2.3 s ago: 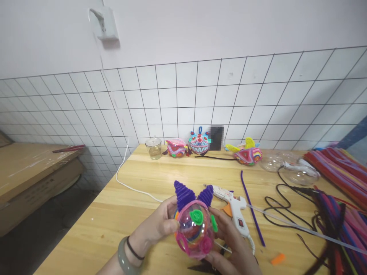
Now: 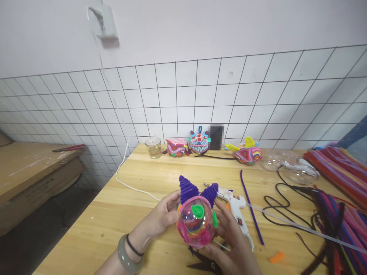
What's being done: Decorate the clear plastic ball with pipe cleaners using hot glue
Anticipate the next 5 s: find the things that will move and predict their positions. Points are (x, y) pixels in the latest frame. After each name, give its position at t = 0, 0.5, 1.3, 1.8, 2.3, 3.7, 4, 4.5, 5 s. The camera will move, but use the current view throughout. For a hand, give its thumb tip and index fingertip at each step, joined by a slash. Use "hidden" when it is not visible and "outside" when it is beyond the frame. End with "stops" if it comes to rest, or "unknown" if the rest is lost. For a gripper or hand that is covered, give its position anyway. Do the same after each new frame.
clear plastic ball with purple ears and green eyes: (197, 218) (199, 211) (200, 210) (201, 210) (202, 207) (193, 205) (191, 203) (189, 200) (190, 203)
left hand: (180, 215)/(192, 192) (183, 207)/(189, 189) (186, 204)/(192, 193) (185, 206)/(192, 192) (186, 207)/(192, 192) (186, 209)/(192, 191) (185, 206)/(190, 189) (182, 199)/(188, 189) (182, 196)/(193, 192)
right hand: (205, 238)/(214, 204) (207, 229)/(216, 199) (208, 226)/(216, 197) (209, 227)/(219, 196) (213, 225)/(227, 193) (209, 225)/(216, 195) (210, 224)/(216, 196) (211, 225)/(215, 199) (212, 228)/(207, 206)

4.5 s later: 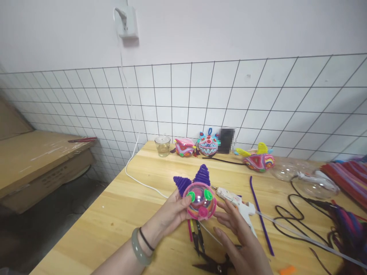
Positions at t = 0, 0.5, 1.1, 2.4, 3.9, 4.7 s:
clear plastic ball with purple ears and green eyes: (200, 199) (200, 203) (205, 216) (204, 215) (204, 211) (204, 211)
left hand: (193, 198)/(198, 189) (193, 195)/(202, 193) (211, 232)/(215, 203) (213, 233)/(215, 202) (211, 231)/(212, 197) (207, 229)/(211, 198)
right hand: (220, 228)/(225, 202) (220, 231)/(217, 208) (218, 236)/(212, 215) (217, 239)/(211, 216) (221, 241)/(212, 224) (225, 234)/(215, 217)

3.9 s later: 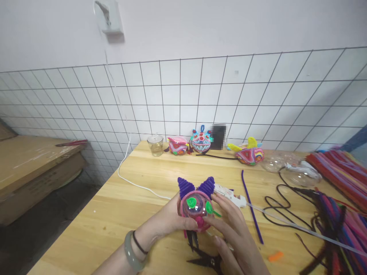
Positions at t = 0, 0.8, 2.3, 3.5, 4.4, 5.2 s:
clear plastic ball with purple ears and green eyes: (196, 209) (196, 208) (195, 207) (196, 208) (195, 208) (180, 192)
left hand: (202, 227)/(204, 194) (198, 226)/(203, 195) (196, 222)/(203, 193) (199, 224)/(203, 196) (199, 224)/(203, 195) (183, 204)/(188, 176)
right hand: (212, 236)/(203, 220) (216, 228)/(206, 213) (218, 224)/(208, 211) (216, 229)/(204, 216) (227, 213)/(214, 204) (182, 145)/(182, 142)

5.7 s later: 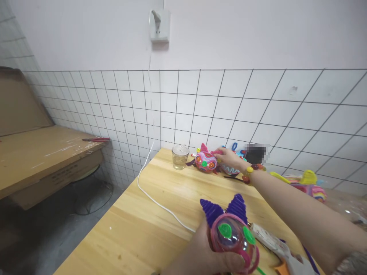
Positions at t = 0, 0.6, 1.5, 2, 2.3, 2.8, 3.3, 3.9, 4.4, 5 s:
clear plastic ball with purple ears and green eyes: (232, 240) (232, 236) (239, 248) (237, 248) (240, 250) (242, 253) (245, 254) (250, 264) (251, 266) (246, 256)
pink striped pipe cleaner ornament: (206, 160) (208, 161) (214, 169) stops
left hand: (252, 271)/(240, 219) (249, 265)/(236, 219) outside/(240, 227) outside/(240, 228) outside/(241, 231) outside/(242, 233) outside/(243, 233) outside/(255, 239) outside/(248, 235) outside/(242, 232)
right hand: (213, 156)/(212, 154) (214, 154)/(212, 147) (274, 255)/(241, 239) (261, 254)/(236, 242) (285, 266)/(250, 251) (285, 260)/(255, 242) (286, 261)/(255, 242) (269, 260)/(242, 244) outside/(260, 267) outside/(271, 260)

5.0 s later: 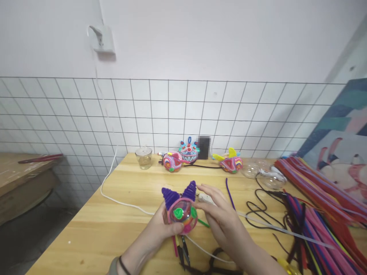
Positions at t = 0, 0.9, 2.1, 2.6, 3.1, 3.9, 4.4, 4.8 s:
clear plastic ball with purple ears and green eyes: (182, 213) (169, 199) (170, 199) (172, 200) (172, 202) (176, 212) (176, 214) (176, 217)
black pipe cleaner: hidden hidden (295, 225) (301, 204) (231, 185) (193, 210) (187, 216) (185, 219)
left hand: (184, 226)/(184, 200) (173, 206)/(168, 189) (174, 203)/(170, 191) (175, 207)/(171, 190) (173, 206)/(172, 194) (166, 196)/(178, 194) (173, 203)/(180, 198) (174, 206)/(179, 203)
right hand: (209, 210)/(193, 207) (223, 184)/(224, 180) (298, 212)/(311, 225) (302, 194)/(303, 196) (222, 187)/(216, 184) (190, 212)/(186, 214) (185, 216)/(184, 219) (186, 220)/(186, 229)

